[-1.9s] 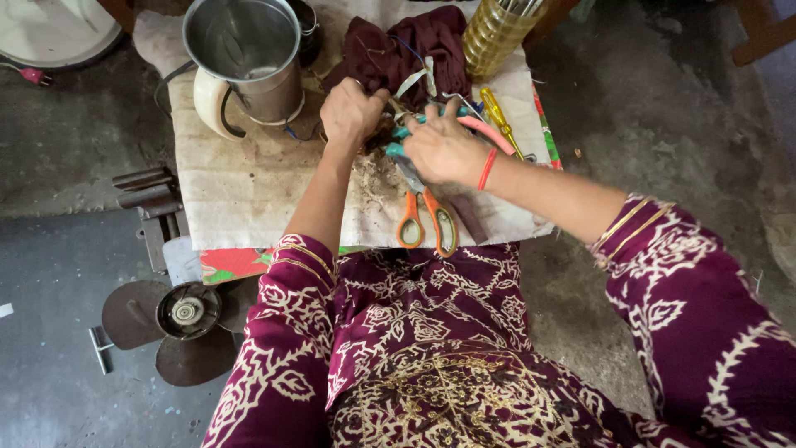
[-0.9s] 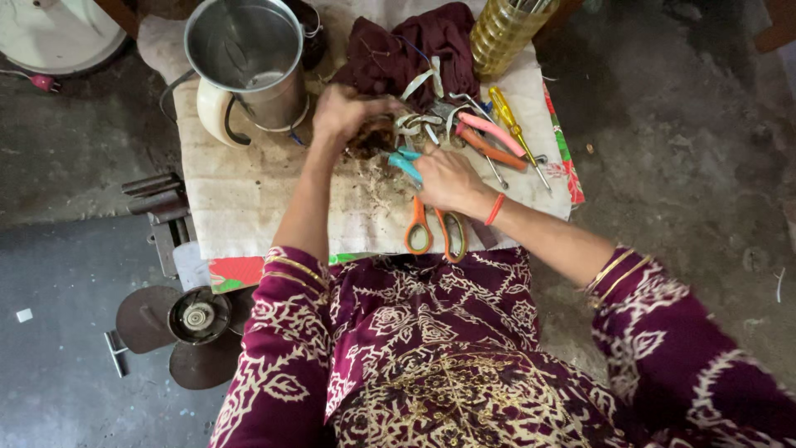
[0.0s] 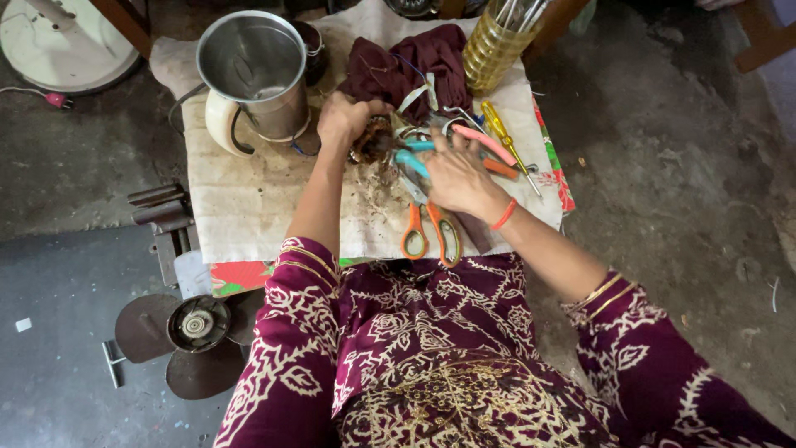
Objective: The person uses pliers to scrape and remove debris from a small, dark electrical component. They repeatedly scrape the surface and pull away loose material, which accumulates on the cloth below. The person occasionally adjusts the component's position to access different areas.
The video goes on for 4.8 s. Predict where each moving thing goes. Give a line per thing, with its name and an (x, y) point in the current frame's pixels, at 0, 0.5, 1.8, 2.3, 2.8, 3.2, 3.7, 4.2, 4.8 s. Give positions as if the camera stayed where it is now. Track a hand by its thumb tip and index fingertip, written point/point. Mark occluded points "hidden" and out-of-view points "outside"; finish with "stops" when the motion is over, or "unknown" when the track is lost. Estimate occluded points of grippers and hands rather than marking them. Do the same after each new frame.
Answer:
teal-handled pliers: (412, 154) (397, 145) (408, 160) (397, 150) (405, 158) (404, 143) (416, 159) (409, 170) (403, 153)
right hand: (441, 187)/(419, 156) (414, 181)/(418, 160) (426, 191)/(417, 183) (423, 172)/(421, 167) (420, 180)/(430, 182) (440, 162)/(437, 151) (433, 184)/(427, 185) (434, 196)/(444, 194) (406, 181)/(415, 189)

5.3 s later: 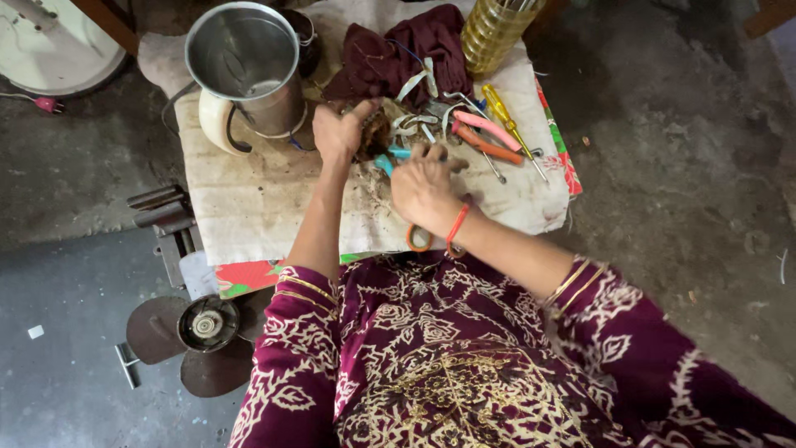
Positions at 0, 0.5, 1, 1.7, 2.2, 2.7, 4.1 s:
teal-handled pliers: (394, 159) (390, 154) (382, 164) (394, 154) (460, 153) (460, 153) (419, 175)
small dark round motor stator: (373, 134) (372, 132) (360, 137) (358, 132) (361, 133) (354, 130) (354, 140)
left hand: (373, 102)/(347, 108) (371, 103)/(338, 117) (373, 105)/(365, 114) (355, 91)/(342, 98) (364, 96)/(355, 99) stops
right hand: (403, 186)/(412, 181) (404, 178)/(412, 170) (409, 187)/(405, 179) (413, 170)/(415, 168) (387, 136)/(393, 90) (366, 131)/(364, 82) (444, 196)/(431, 180)

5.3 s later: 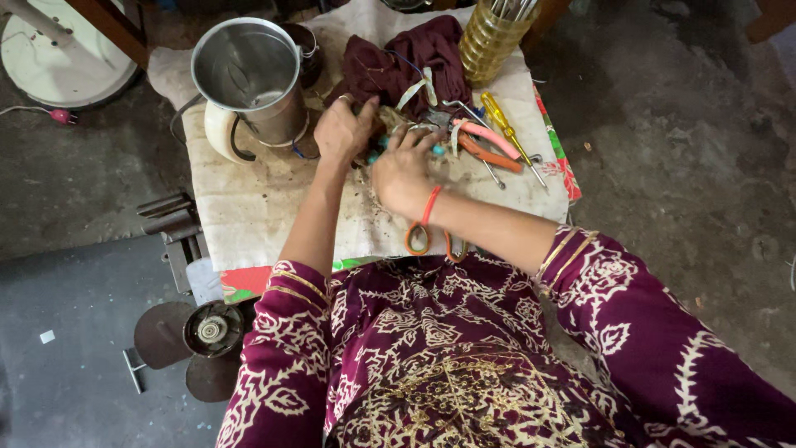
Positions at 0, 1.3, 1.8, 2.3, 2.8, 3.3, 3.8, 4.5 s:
teal-handled pliers: (391, 149) (397, 148) (400, 147) (391, 162) (408, 168) (403, 163) (398, 156) (405, 173)
small dark round motor stator: (369, 138) (364, 144) (364, 143) (365, 151) (371, 149) (373, 149) (372, 150) (371, 159)
left hand: (375, 100)/(353, 100) (393, 118)/(371, 110) (394, 122)/(377, 107) (387, 121)/(355, 108) (393, 117)/(362, 104) (392, 116)/(361, 100) (393, 115)/(367, 108) (399, 138)/(382, 118)
right hand: (384, 171)/(397, 154) (414, 179)/(419, 181) (414, 183)/(401, 183) (408, 180)/(409, 159) (434, 194)/(432, 186) (411, 188)/(418, 166) (411, 176)/(413, 161) (424, 191)/(419, 184)

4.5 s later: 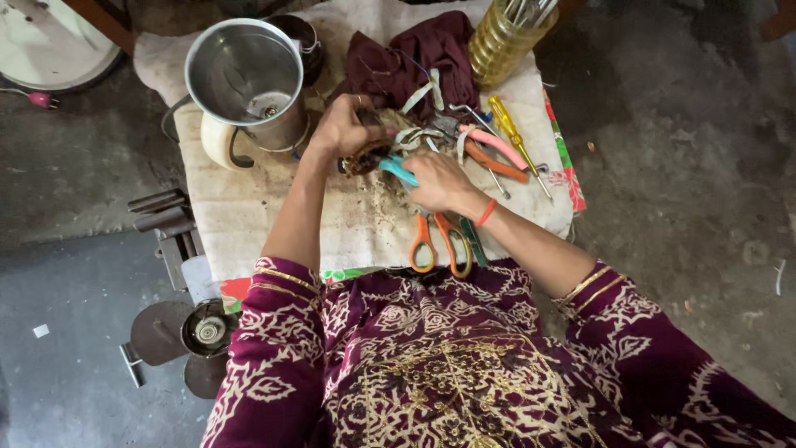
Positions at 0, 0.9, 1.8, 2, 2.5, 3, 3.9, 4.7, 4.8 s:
teal-handled pliers: (397, 169) (397, 163) (403, 150) (396, 154) (403, 158) (412, 163) (410, 161) (392, 154) (394, 153)
left hand: (393, 132)/(376, 111) (381, 121)/(370, 114) (386, 125)/(363, 112) (385, 120)/(367, 110) (383, 122)/(369, 115) (377, 111)/(339, 90) (375, 112)/(341, 95) (377, 109)/(347, 97) (379, 111)/(351, 101)
right hand: (417, 186)/(413, 179) (425, 181)/(423, 173) (424, 175)/(427, 159) (418, 179)/(419, 162) (433, 175)/(434, 171) (430, 190)/(421, 190) (437, 187)/(424, 160) (406, 178)/(412, 161) (410, 181)/(414, 166)

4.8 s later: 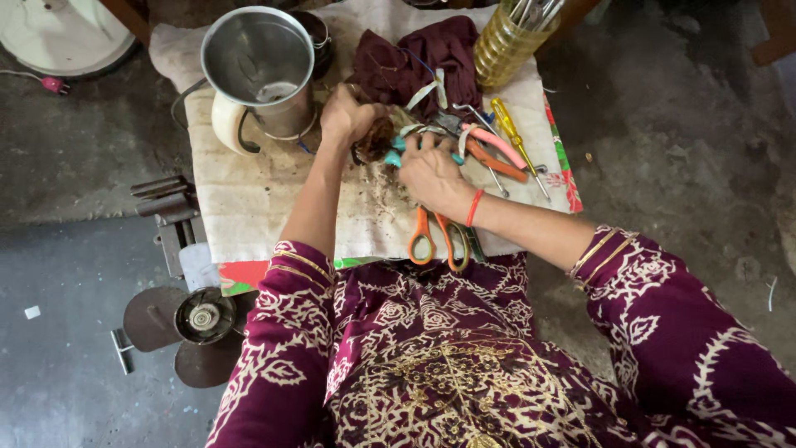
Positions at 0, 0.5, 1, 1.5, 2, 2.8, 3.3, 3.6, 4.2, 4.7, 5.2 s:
teal-handled pliers: (399, 151) (401, 162) (400, 164) (389, 160) (425, 170) (421, 151) (415, 153) (409, 154) (407, 153) (410, 169) (426, 151)
left hand: (386, 109)/(359, 99) (390, 126)/(372, 110) (386, 127)/(372, 124) (385, 115)/(364, 106) (377, 102)/(344, 89) (376, 109)/(361, 101) (378, 107)/(362, 101) (380, 106)/(367, 101) (391, 114)/(370, 101) (379, 98)/(345, 79) (377, 101)/(349, 90)
right hand: (415, 178)/(419, 164) (428, 184)/(428, 175) (427, 185)/(422, 182) (400, 191)/(399, 185) (441, 193)/(424, 185) (432, 161)/(413, 160) (418, 169)/(405, 168) (427, 173)/(421, 167) (431, 176)/(432, 168) (431, 191)/(425, 178) (418, 166)/(431, 146)

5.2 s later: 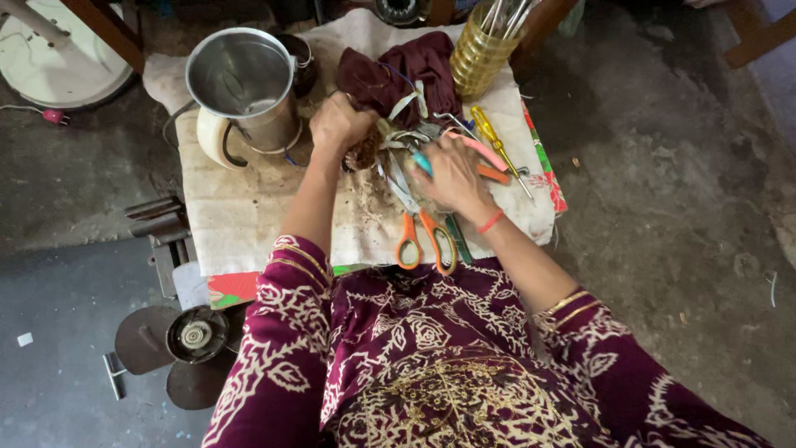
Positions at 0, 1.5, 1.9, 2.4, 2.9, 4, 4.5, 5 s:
teal-handled pliers: (422, 161) (442, 159) (442, 159) (442, 159) (442, 159) (442, 159) (422, 161) (431, 156)
right hand: (415, 175)/(427, 155) (379, 178)/(362, 158) (377, 163)/(381, 159) (376, 145)/(381, 141) (376, 150)/(386, 129) (437, 185)/(470, 159) (416, 190)/(436, 172) (441, 176)/(434, 169)

